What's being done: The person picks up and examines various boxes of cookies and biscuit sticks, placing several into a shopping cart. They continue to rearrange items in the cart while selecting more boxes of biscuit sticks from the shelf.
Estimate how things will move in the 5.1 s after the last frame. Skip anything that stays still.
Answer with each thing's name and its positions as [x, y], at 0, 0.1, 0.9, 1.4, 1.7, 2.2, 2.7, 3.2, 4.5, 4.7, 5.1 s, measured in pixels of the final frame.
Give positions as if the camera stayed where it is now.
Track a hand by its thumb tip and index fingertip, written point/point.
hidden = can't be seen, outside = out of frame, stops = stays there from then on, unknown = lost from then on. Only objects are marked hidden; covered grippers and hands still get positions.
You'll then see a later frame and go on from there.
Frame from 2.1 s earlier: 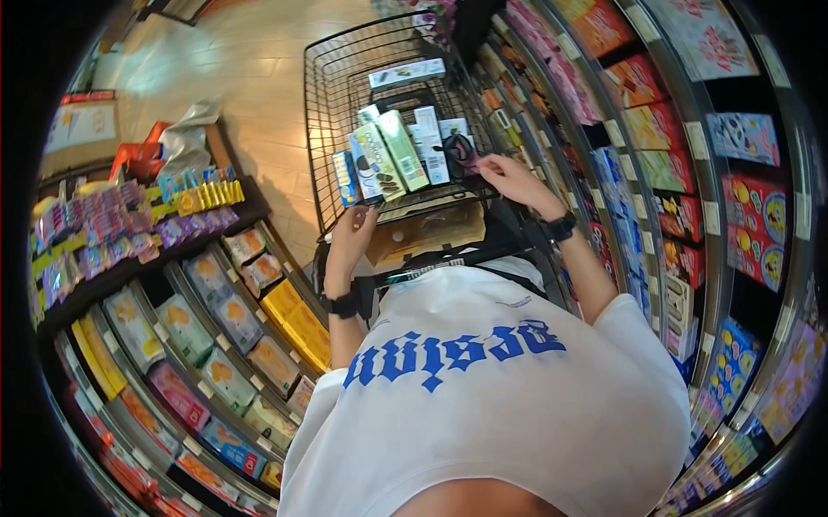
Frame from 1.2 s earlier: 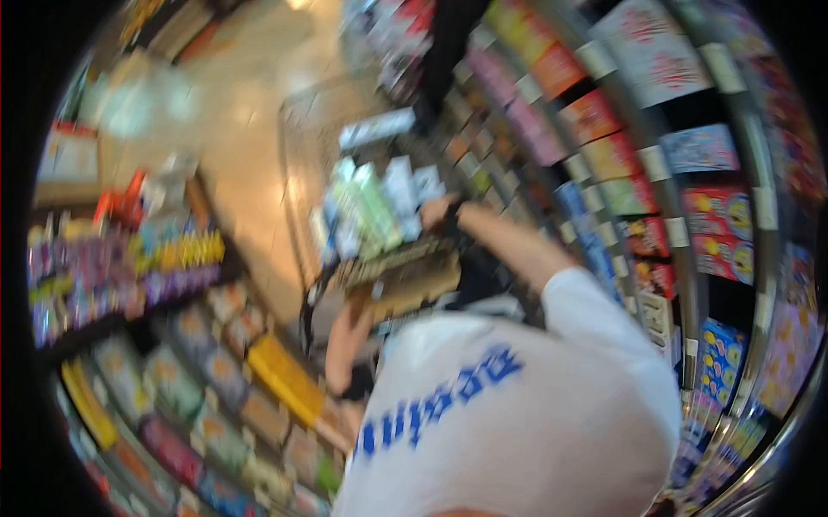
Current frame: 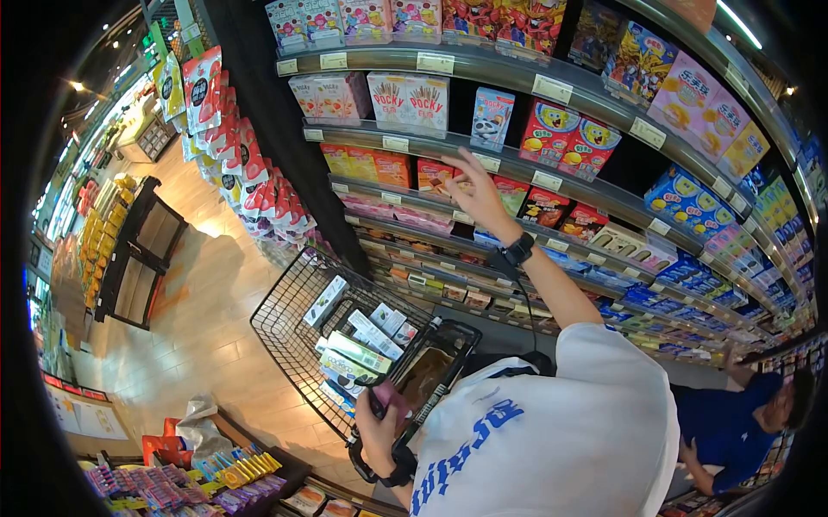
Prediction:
pink and black cloth: [386, 401] [384, 402] [400, 372] [407, 358] [407, 354] [413, 348] [417, 352] stops
white Pocky box: [428, 105] [428, 105] [424, 115] [439, 173] [457, 181] [468, 175] [478, 169] [491, 167] [499, 168] [498, 172] [440, 206]
left hand: [393, 403]/[371, 390] [391, 403]/[369, 391] [404, 374]/[382, 364] [414, 362]/[393, 348] [415, 363]/[395, 346] [419, 360]/[401, 342] [423, 362]/[401, 342] [424, 363]/[403, 342] [425, 364]/[405, 343] stops
right hand: [447, 184]/[441, 164] [444, 163]/[439, 141] [442, 136]/[441, 127] [454, 159]/[454, 145] [459, 180]/[437, 184] [461, 176]/[421, 184] [473, 165]/[435, 169] [491, 157]/[451, 158] [479, 168]/[436, 160] [482, 167]/[437, 162] [458, 185]/[430, 189]

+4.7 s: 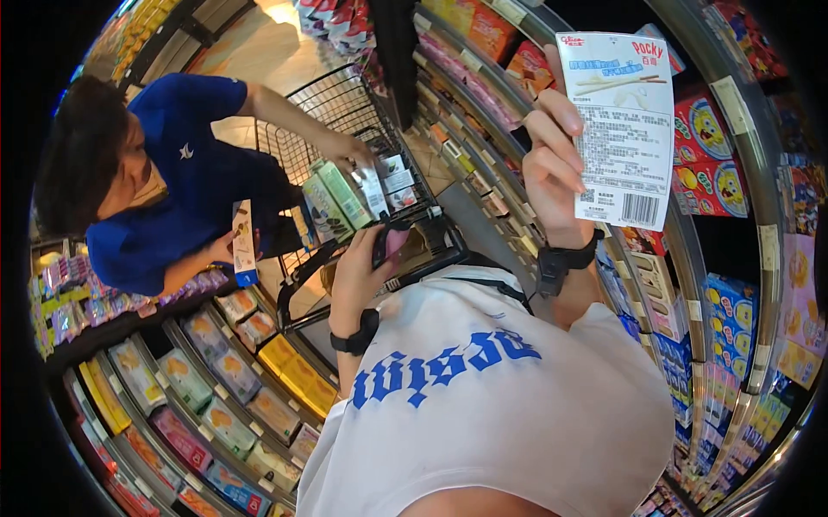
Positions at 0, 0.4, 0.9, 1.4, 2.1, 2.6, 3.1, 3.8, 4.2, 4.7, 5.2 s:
pink and black cloth: [389, 243] [392, 248] [394, 248] [392, 249] [389, 248] [388, 246] [318, 200] [310, 200] [408, 183] [414, 181] [374, 181]
white Pocky box: [618, 129] [515, 107] [511, 110] [513, 111] [512, 120] [508, 122] [366, 211] [364, 224] [382, 215] [375, 217] [358, 217]
left hand: [389, 259]/[381, 227] [391, 262]/[385, 229] [394, 264]/[387, 232] [390, 265]/[383, 232] [387, 263]/[380, 230] [386, 261]/[378, 228] [333, 207]/[334, 189] [342, 217]/[338, 202] [380, 211]/[353, 188] [374, 214]/[355, 194] [347, 206]/[335, 188]
right hand: [605, 106]/[548, 54] [555, 100]/[515, 78] [563, 103]/[493, 77] [561, 101]/[490, 78] [542, 111]/[487, 92] [542, 112]/[484, 91] [370, 246]/[355, 192] [390, 203]/[380, 170] [397, 202]/[384, 186] [398, 189]/[387, 186] [377, 202]/[364, 157]

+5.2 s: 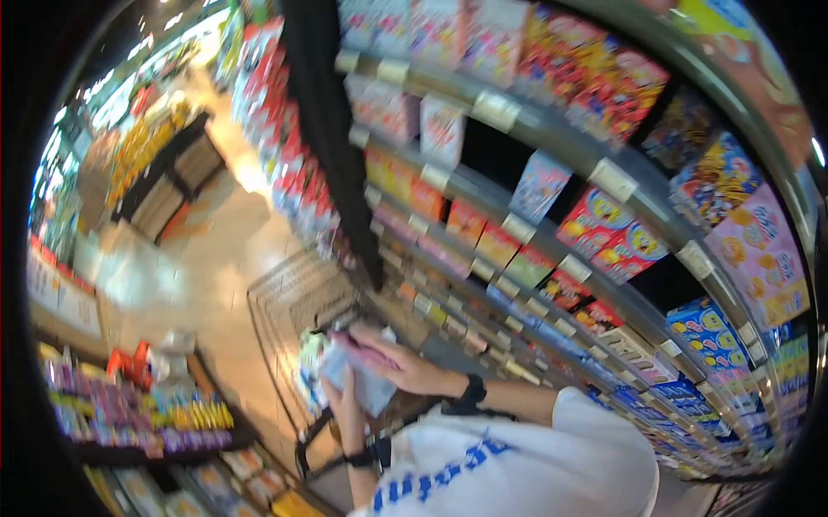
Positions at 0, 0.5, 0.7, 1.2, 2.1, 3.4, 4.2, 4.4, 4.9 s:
pink and black cloth: [362, 349] [355, 386] [357, 387] [379, 377] [368, 365] [460, 232] [451, 166] [446, 195] [393, 360]
white Pocky box: [354, 377] [324, 374] [325, 380] [341, 387] [333, 382] [329, 397] [319, 416] [320, 412] [342, 398]
white Pocky box: [442, 131] [442, 131] [442, 131] [442, 131] [442, 131] [442, 131] [427, 132] [437, 146] [359, 350]
left hand: [345, 370]/[331, 356] [306, 377]/[314, 356] [323, 375]/[322, 364] [333, 376]/[305, 368] [317, 380]/[320, 374] [312, 390]/[310, 382] [301, 412]/[298, 403] [303, 408]/[299, 401] [326, 388]/[321, 375]
right hand: [367, 364]/[352, 332] [365, 403]/[339, 385] [361, 398]/[340, 375] [368, 397]/[360, 378] [366, 370]/[366, 373] [449, 230]/[455, 201] [444, 164]/[440, 150] [441, 189]/[439, 174] [376, 352]/[371, 350]

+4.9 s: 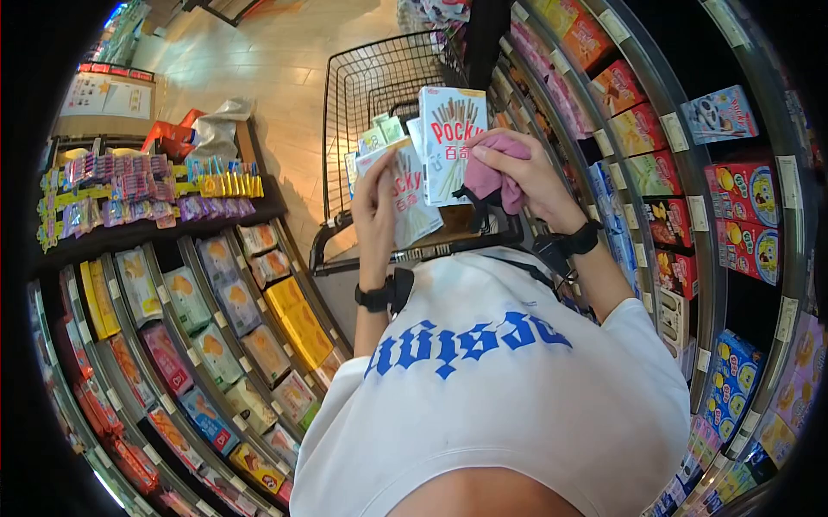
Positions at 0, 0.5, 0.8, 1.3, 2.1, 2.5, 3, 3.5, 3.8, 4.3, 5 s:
pink and black cloth: [493, 174] [468, 181] [471, 179] [508, 174] [470, 184] [469, 201] [467, 201] [464, 204] [447, 186] [442, 169] [478, 191]
white Pocky box: [404, 194] [416, 224] [412, 224] [399, 200] [416, 229] [417, 226] [418, 227] [420, 228] [424, 224] [444, 234] [424, 244]
white Pocky box: [454, 145] [411, 159] [402, 162] [465, 134] [403, 170] [404, 178] [404, 177] [405, 166] [400, 165] [419, 171] [440, 177]
left hand: [390, 175]/[390, 156] [386, 172]/[381, 154] [378, 172]/[372, 156] [394, 180]/[382, 155] [378, 173]/[393, 165] [375, 173]/[398, 165] [374, 172]/[400, 165] [378, 169]/[402, 166] [399, 170]/[406, 167] [441, 192]/[435, 186] [446, 213]/[435, 177]
right hand: [479, 154]/[471, 150] [469, 157]/[465, 131] [464, 165]/[459, 164] [488, 147]/[477, 148] [453, 181]/[452, 154] [449, 180]/[445, 183] [443, 185]/[441, 182] [439, 193]/[434, 186] [441, 187]/[440, 149] [435, 172]/[424, 141] [459, 188]/[466, 164]

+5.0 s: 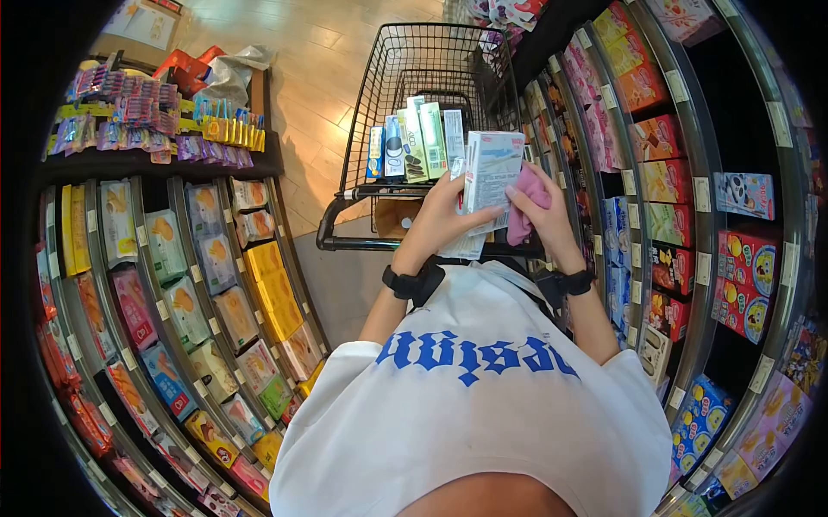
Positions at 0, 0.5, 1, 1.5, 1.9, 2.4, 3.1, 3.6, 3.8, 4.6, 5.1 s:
pink and black cloth: [525, 202] [497, 217] [507, 216] [515, 218] [505, 220] [542, 204] [554, 224] [549, 237] [581, 217] [585, 218] [576, 220]
white Pocky box: [466, 242] [459, 197] [452, 152] [462, 144] [464, 129] [514, 147] [528, 153] [525, 155] [550, 179] [531, 185] [527, 207]
white Pocky box: [493, 178] [458, 179] [466, 184] [473, 189] [473, 178] [509, 191] [520, 200] [512, 205] [535, 218] [544, 214] [534, 231]
left hand: [497, 217]/[492, 178] [489, 202]/[474, 169] [488, 198]/[470, 155] [487, 184]/[429, 125] [486, 167]/[435, 120] [519, 185]/[495, 129] [538, 194]/[507, 136] [535, 196]/[505, 139] [547, 224]/[533, 156] [539, 241]/[533, 185] [528, 254]/[532, 198]
right hand: [510, 194]/[517, 171] [482, 220]/[483, 183] [489, 206]/[495, 183] [496, 205]/[499, 183] [489, 211]/[498, 180] [526, 191]/[538, 157] [529, 222]/[538, 182] [529, 234]/[534, 199] [563, 210]/[580, 167] [570, 203]/[581, 172] [547, 230]/[555, 190]

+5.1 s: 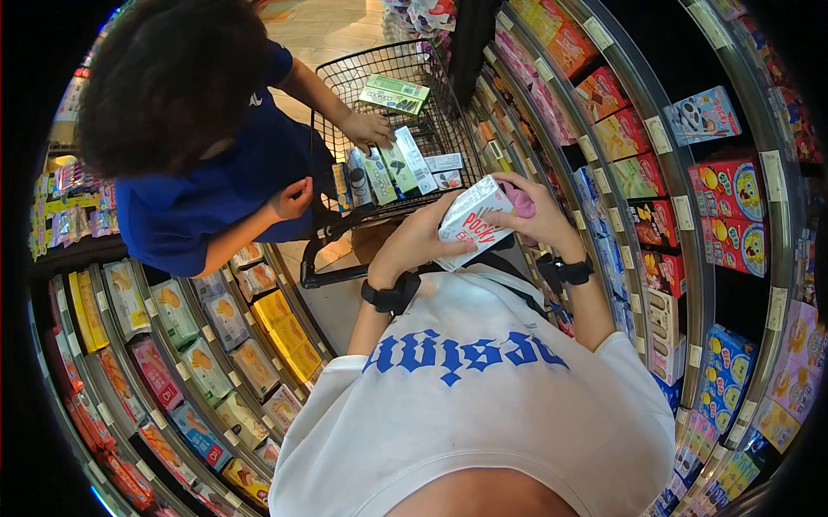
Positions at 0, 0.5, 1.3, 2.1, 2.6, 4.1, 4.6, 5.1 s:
pink and black cloth: [519, 203] [527, 199] [524, 217] [535, 216] [545, 222] [544, 162] [539, 130] [543, 151]
white Pocky box: [463, 204] [466, 193] hidden [480, 159] [467, 167] [451, 214] [443, 212] [449, 219]
white Pocky box: [477, 225] [483, 214] [492, 169] [502, 186] [502, 202] [480, 228] [473, 226] [479, 234]
left hand: [475, 250]/[468, 194] [478, 237]/[461, 188] [477, 213]/[459, 178] [472, 221]/[464, 181] [473, 234]/[456, 195] [459, 256]/[448, 225] [452, 251]/[438, 223] [456, 261]/[447, 226]
right hand: [491, 221]/[491, 180] [500, 211]/[499, 171] [508, 186]/[499, 178] [509, 208]/[521, 161] [513, 212]/[510, 184] [549, 137]/[552, 133] [560, 124]/[545, 114] [571, 132]/[532, 129]

